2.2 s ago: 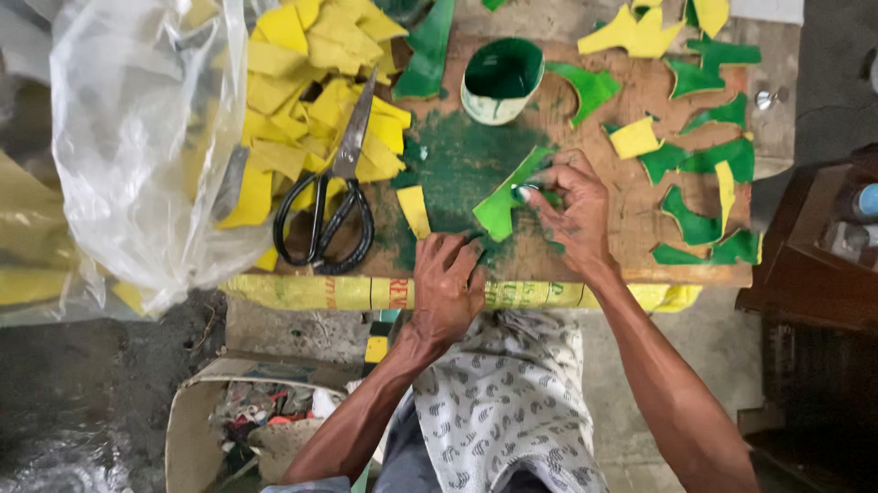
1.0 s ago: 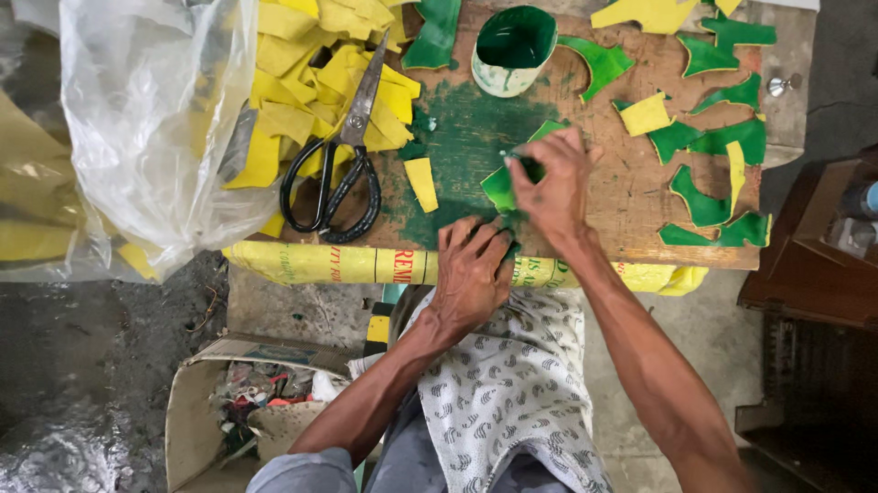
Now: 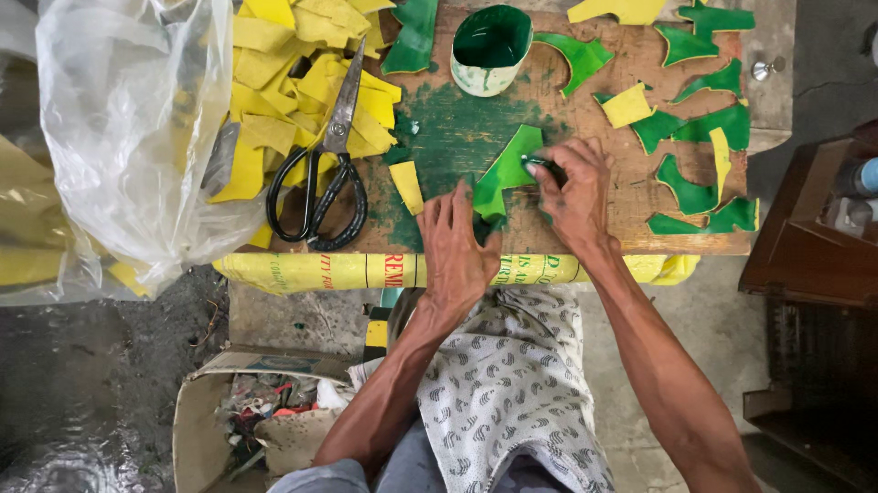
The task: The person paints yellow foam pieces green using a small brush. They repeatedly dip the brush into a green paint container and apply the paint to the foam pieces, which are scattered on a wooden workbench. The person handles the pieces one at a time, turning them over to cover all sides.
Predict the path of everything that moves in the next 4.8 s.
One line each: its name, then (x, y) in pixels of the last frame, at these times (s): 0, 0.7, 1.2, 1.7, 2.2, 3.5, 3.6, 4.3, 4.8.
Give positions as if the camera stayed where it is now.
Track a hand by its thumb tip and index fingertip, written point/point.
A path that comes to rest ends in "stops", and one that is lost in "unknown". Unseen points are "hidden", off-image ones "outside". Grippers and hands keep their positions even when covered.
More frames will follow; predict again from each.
small paint-stained brush: (538, 164) (532, 151) (516, 178) (547, 137) (535, 168) (545, 183) (557, 170) (536, 159) (536, 152)
right hand: (534, 169)/(537, 158) (524, 143)/(537, 148) (508, 176)/(519, 175) (539, 133)/(548, 131) (531, 164)/(537, 164) (547, 184)/(547, 181) (555, 171)/(556, 163) (528, 153)/(531, 152) (537, 144)/(539, 144)

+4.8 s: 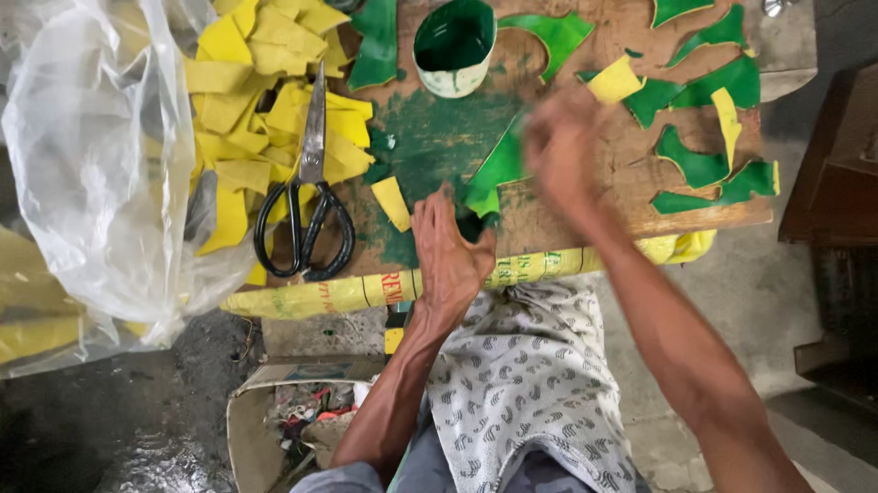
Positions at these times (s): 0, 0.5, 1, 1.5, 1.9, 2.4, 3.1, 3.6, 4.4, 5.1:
broad green-painted foam piece: (499, 166) (505, 171) (513, 168) (506, 167) (501, 164) (505, 164) (496, 176) (505, 150) (488, 183) (499, 159)
small paint-stained brush: (530, 134) (517, 211) (500, 223) (494, 216) (511, 187) (522, 198) (517, 164) (492, 198) (499, 166) (487, 200)
left hand: (486, 233)/(451, 186) (458, 229)/(468, 197) (457, 225)/(471, 200) (460, 202)/(439, 164) (463, 206)/(441, 161) (459, 207)/(440, 165) (459, 208)/(442, 165) (488, 236)/(431, 180) (492, 233)/(422, 177) (490, 250)/(431, 195)
right hand: (530, 125)/(532, 126) (508, 213)/(509, 200) (498, 221)/(501, 220) (490, 219)/(493, 212) (499, 186)/(500, 177) (514, 197)/(514, 189) (506, 162)/(510, 156) (487, 205)/(479, 190) (489, 168)/(493, 158) (488, 195)/(490, 189)

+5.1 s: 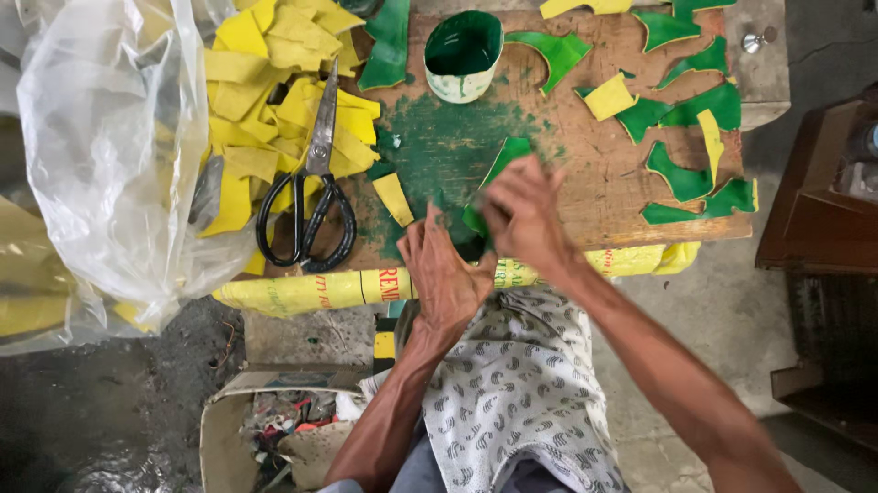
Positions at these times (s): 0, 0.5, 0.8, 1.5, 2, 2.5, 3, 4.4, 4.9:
broad green-painted foam piece: (499, 167) (502, 187) (508, 189) (506, 187) (507, 179) (513, 178) (509, 176) (498, 179) (494, 172)
small paint-stained brush: (486, 207) (537, 142) (548, 155) (535, 149) (517, 192) (534, 197) (561, 176) (535, 169) (487, 214)
left hand: (487, 255)/(434, 198) (495, 264)/(451, 206) (500, 264)/(460, 203) (506, 242)/(468, 191) (507, 239)/(472, 188) (510, 238)/(474, 189) (471, 226)/(455, 190) (468, 252)/(430, 184) (480, 248)/(418, 182)
right hand: (487, 202)/(489, 196) (527, 143)/(532, 141) (539, 150)/(546, 148) (522, 163)/(529, 159) (524, 184)/(529, 179) (544, 188)/(550, 185) (562, 182)/(567, 175) (529, 176)/(534, 168) (483, 209)/(487, 205)

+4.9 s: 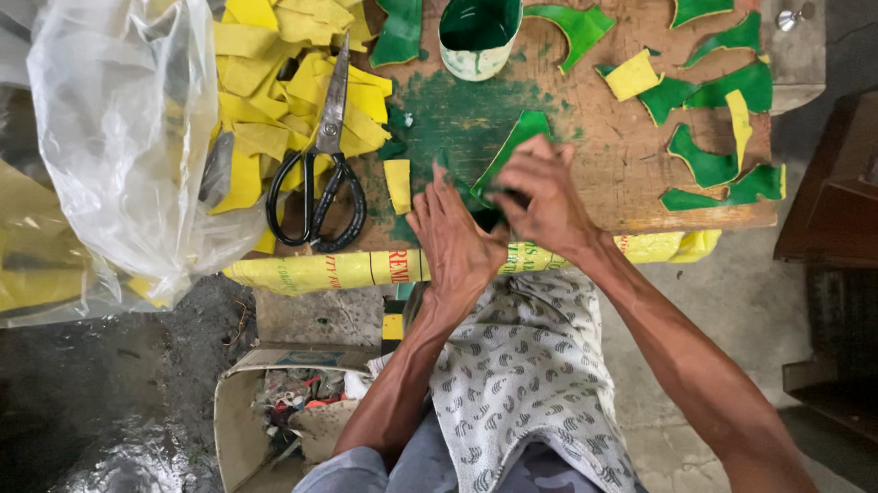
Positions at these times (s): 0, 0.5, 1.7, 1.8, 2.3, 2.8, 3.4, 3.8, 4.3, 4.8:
broad green-painted foam piece: (510, 149) (530, 129) (523, 157) (506, 172) (526, 159) (523, 160) (525, 160) (535, 160) (545, 157) (555, 159)
small paint-stained brush: (502, 193) (489, 192) (565, 116) (513, 174) (572, 127) (557, 123) (552, 162) (602, 133) (616, 161) (622, 168)
left hand: (493, 229)/(431, 158) (494, 229)/(434, 160) (519, 220)/(465, 159) (520, 223)/(465, 158) (521, 224)/(466, 161) (520, 221)/(469, 159) (523, 223)/(474, 162) (525, 221)/(477, 161) (536, 210)/(505, 137) (539, 210)/(522, 129)
right hand: (498, 188)/(502, 184) (488, 181)/(490, 179) (552, 117)/(559, 114) (525, 152)/(537, 152) (559, 123)/(567, 121) (560, 122)/(554, 132) (553, 156)/(558, 149) (587, 135)/(595, 135) (611, 163)/(621, 157) (618, 171)/(631, 169)

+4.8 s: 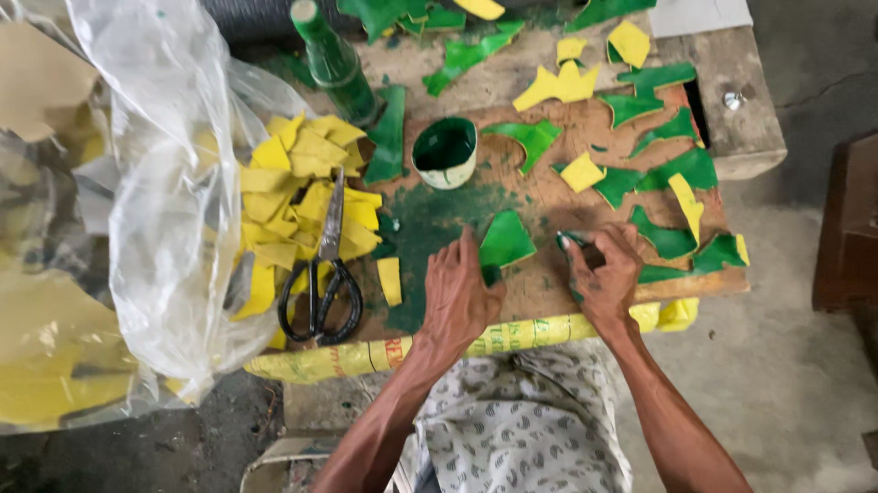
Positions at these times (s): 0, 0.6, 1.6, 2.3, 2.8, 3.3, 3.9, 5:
broad green-painted foam piece: (503, 242) (510, 50) (513, 69) (459, 80) stops
curved three-pointed green foam piece: (532, 138) (532, 138) (532, 138) (549, 188) (477, 238) (480, 244) (480, 242) (487, 237)
small paint-stained brush: (569, 241) (568, 242) (569, 236) (591, 226) (523, 212) (443, 123) (446, 135) (494, 268)
left hand: (498, 287)/(469, 222) (495, 57)/(487, 10) (484, 115)/(507, 104) (485, 204)/(500, 179) (433, 244)/(436, 230) (436, 254)/(434, 236) (435, 252)/(433, 237) (450, 240)/(449, 220)
right hand: (567, 244)/(576, 242) (567, 244)/(574, 242) (570, 239)/(574, 226) (595, 230)/(595, 226) (544, 211)/(535, 198) (448, 136)/(443, 116) (458, 144)/(446, 127) (489, 271)/(491, 262)

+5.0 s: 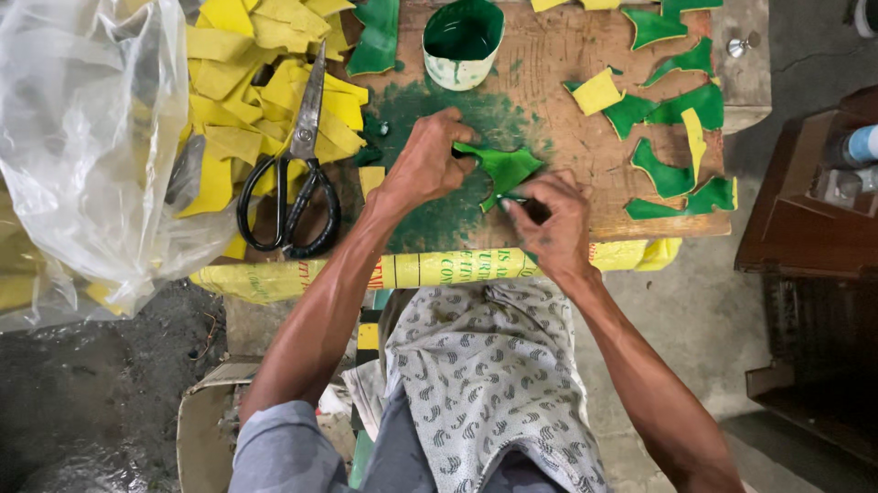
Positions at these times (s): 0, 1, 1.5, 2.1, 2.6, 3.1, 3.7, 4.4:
small paint-stained brush: (516, 201) (555, 146) (533, 162) (525, 185) (536, 171) (514, 171) (510, 161) (502, 174)
left hand: (467, 165)/(468, 142) (462, 166)/(468, 138) (462, 166)/(467, 145) (465, 184)/(469, 158) (462, 206)/(464, 188) (473, 220)/(467, 205) (470, 218)/(466, 205) (457, 225)/(459, 205)
right hand: (508, 205)/(514, 194) (551, 146)/(559, 144) (525, 162)/(528, 158) (530, 186)/(530, 181) (535, 171)/(540, 162) (512, 175)/(516, 170) (511, 161)/(508, 157) (495, 176)/(499, 168)

